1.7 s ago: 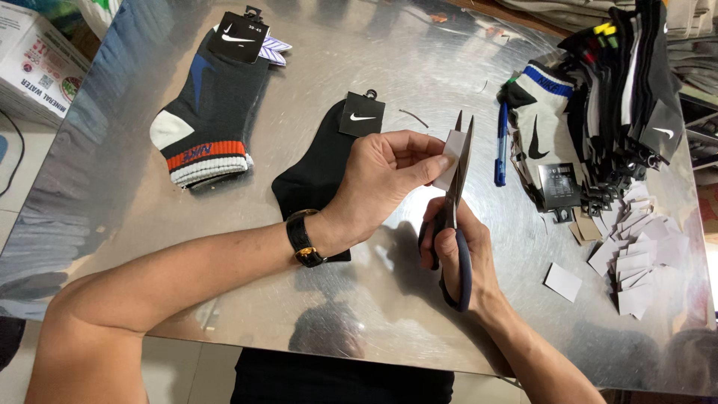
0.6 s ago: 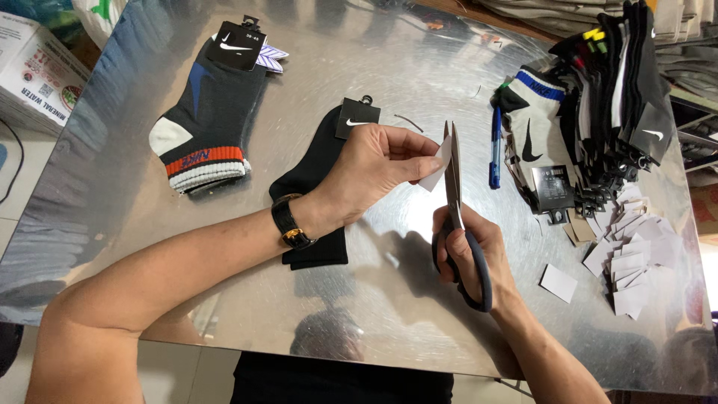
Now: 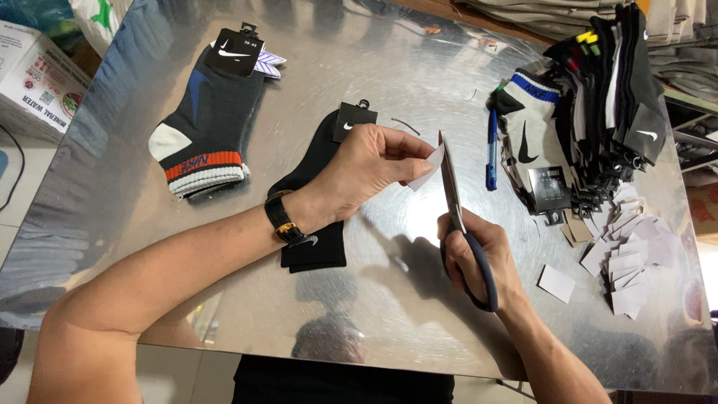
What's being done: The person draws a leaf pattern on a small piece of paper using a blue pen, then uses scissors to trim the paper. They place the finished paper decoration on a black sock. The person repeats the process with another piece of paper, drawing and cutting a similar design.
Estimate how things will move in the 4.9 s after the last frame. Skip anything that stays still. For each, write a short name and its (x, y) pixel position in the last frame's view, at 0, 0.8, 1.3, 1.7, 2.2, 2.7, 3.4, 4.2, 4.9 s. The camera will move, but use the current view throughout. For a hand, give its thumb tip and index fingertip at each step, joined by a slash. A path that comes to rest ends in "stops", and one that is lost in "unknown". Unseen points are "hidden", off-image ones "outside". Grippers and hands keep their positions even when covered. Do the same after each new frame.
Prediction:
black-handled scissors: (455, 215) (521, 188) (513, 204) (469, 209) (463, 212) (483, 206) (452, 222) (450, 221) (480, 202)
small white paper cutout: (427, 167) (442, 188) (441, 188) (443, 170) (443, 172) (446, 162) (442, 166) (445, 169) (439, 172)
left hand: (425, 167)/(432, 156) (437, 189)/(435, 185) (436, 190)/(442, 178) (436, 178)/(447, 165) (439, 178)/(448, 167) (437, 167)/(444, 158) (437, 167)/(440, 154) (437, 171)/(442, 155) (435, 174)/(441, 162)
right hand: (452, 233)/(443, 246) (453, 205)/(480, 196) (474, 206)/(484, 191) (465, 228)/(444, 216) (457, 229)/(443, 228) (482, 223)/(448, 216) (451, 246)/(421, 228) (441, 245)/(424, 237) (477, 221)/(444, 214)

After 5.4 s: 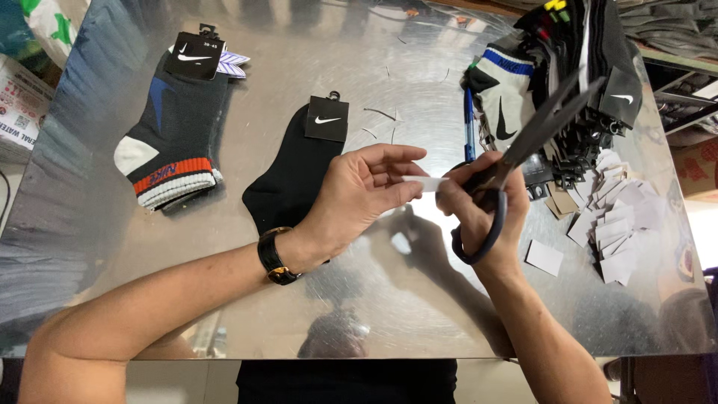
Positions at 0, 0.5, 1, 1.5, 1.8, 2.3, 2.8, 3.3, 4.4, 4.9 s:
black-handled scissors: (505, 168) (453, 191) (434, 201) (436, 203) (434, 202) (434, 201) (436, 202) (439, 205) (456, 230) (403, 181)
small white paper cutout: (426, 183) (414, 156) (405, 151) (404, 151) (405, 151) (405, 149) (406, 150) (405, 152) (406, 181) (319, 152)
black Nike sock pair: (294, 174) (294, 174) (294, 174) (294, 174) (294, 174) (294, 174) (294, 174) (294, 174) (294, 174) (284, 188)
left hand: (418, 191)/(424, 159) (403, 161)/(405, 166) (396, 156)/(400, 158) (394, 155)/(403, 155) (395, 155)/(401, 157) (395, 154)/(400, 157) (395, 155)/(402, 156) (395, 158)/(403, 158) (402, 184)/(402, 186) (320, 153)/(317, 156)
right hand: (447, 183)/(474, 167) (460, 205)/(420, 190) (427, 231)/(403, 208) (427, 228)/(409, 220) (427, 232)/(406, 217) (424, 232)/(407, 215) (425, 226)/(410, 219) (431, 230)/(416, 226) (449, 242)/(444, 258) (407, 200)/(413, 178)

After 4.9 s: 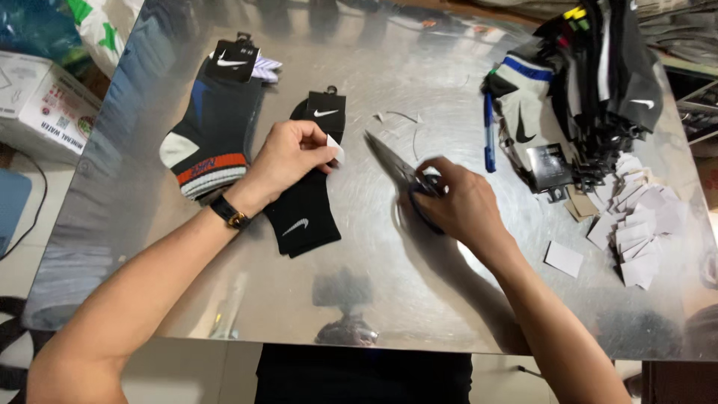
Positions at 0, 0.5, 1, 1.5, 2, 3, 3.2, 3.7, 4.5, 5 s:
black-handled scissors: (413, 182) (434, 189) (433, 137) (426, 81) (440, 139) (440, 118) stops
small white paper cutout: (334, 150) (333, 154) (332, 153) (333, 156) (339, 155) (364, 242) (370, 262) (387, 253) (391, 207) (397, 215)
blue pen: (489, 132) (489, 132) (489, 132) (489, 132) (489, 132) (489, 132) (489, 132) (467, 128) (467, 145) (456, 165)
thin curved paper offcut: (399, 113) (430, 116) (457, 118) hidden hidden hidden hidden hidden hidden hidden
left hand: (335, 152)/(332, 154) (332, 152)/(330, 154) (334, 153)/(331, 156) (335, 156)/(329, 159) (342, 152)/(338, 155) (344, 229)/(347, 229) (359, 256)/(372, 255) (386, 257)/(381, 250) (391, 268)/(387, 215) (391, 275)/(389, 220)
right hand: (418, 198)/(423, 177) (445, 197)/(449, 176) (432, 153)/(442, 132) (427, 95)/(438, 90) (442, 143)/(454, 120) (392, 245)/(381, 233) (412, 247)/(399, 235) (472, 156)/(480, 160) (493, 144)/(487, 144) (479, 157)/(492, 171)

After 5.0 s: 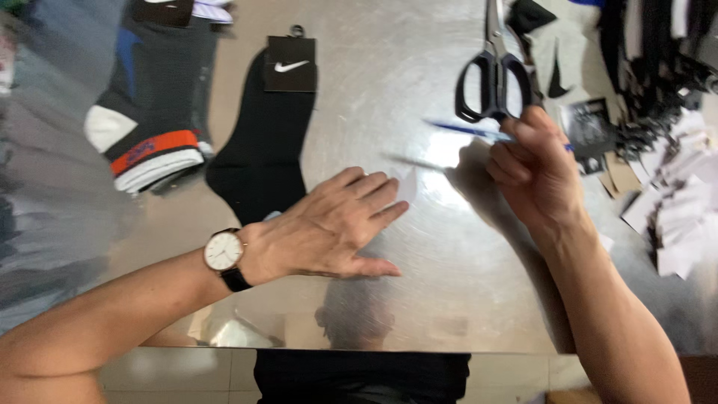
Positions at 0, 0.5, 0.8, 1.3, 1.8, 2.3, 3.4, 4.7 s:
blue pen: (494, 135) (487, 161) (497, 143) (468, 245) (377, 295) (508, 191) (489, 185) (497, 183)
black Nike sock pair: (265, 148) (265, 148) (265, 148) (265, 148) (288, 184) (277, 154) stops
left hand: (397, 278)/(399, 204) (387, 295)/(399, 209) (394, 287)/(403, 204) (347, 133)/(345, 118) (305, 109)/(302, 101) (357, 171)/(351, 162) (393, 272)/(409, 199) (396, 275)/(411, 201)
right hand: (528, 125)/(544, 147) (500, 139)/(495, 164) (493, 140)/(482, 157) (404, 244)/(399, 232) (348, 329)/(358, 283) (484, 169)/(446, 176) (440, 187)/(451, 183) (449, 173)/(462, 175)

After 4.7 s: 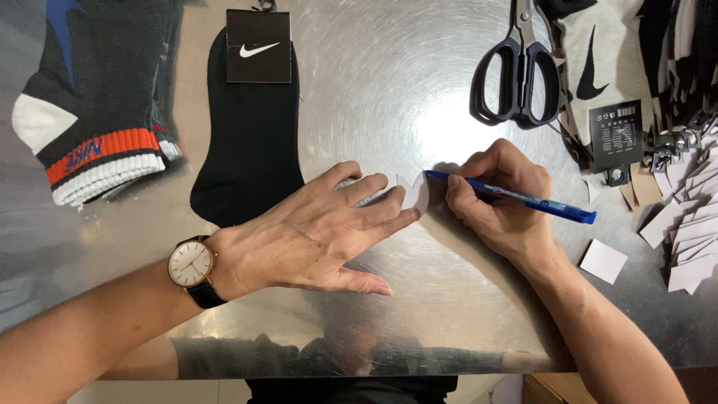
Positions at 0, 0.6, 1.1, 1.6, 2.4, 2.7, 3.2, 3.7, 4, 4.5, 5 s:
blue pen: (510, 196) (514, 183) (517, 185) (521, 190) (518, 193) (519, 198) (513, 211) (506, 200) (503, 200) (512, 205) (515, 199)
right hand: (454, 178)/(470, 182) (457, 173)/(467, 174) (457, 176)/(468, 176) (458, 180)/(471, 180) (457, 189)/(469, 191) (457, 198)/(470, 198) (448, 215)/(462, 215) (447, 191)/(464, 192) (445, 194)/(460, 194) (450, 209)/(463, 211) (451, 201)/(466, 198)

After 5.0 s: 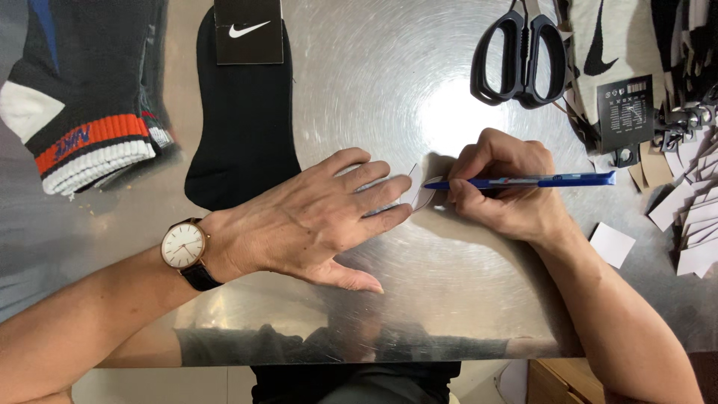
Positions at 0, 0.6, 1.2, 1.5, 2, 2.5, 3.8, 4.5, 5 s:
blue pen: (519, 182) (515, 181) (510, 179) (509, 179) (502, 179) (499, 192) (526, 174) (504, 187) (500, 183)
left hand: (378, 296)/(401, 210) (380, 295)/(400, 211) (380, 297)/(399, 213) (379, 296)/(403, 206) (380, 297)/(403, 208) (380, 298)/(401, 210) (372, 275)/(400, 202) (369, 280)/(394, 210) (367, 283)/(394, 212)
right hand: (452, 185)/(468, 182) (449, 181)/(465, 179) (449, 167)/(464, 167) (450, 164)/(465, 166) (443, 166)/(458, 166) (438, 187)/(453, 184) (461, 181)/(471, 182) (440, 193)/(453, 187) (439, 183)/(452, 178)

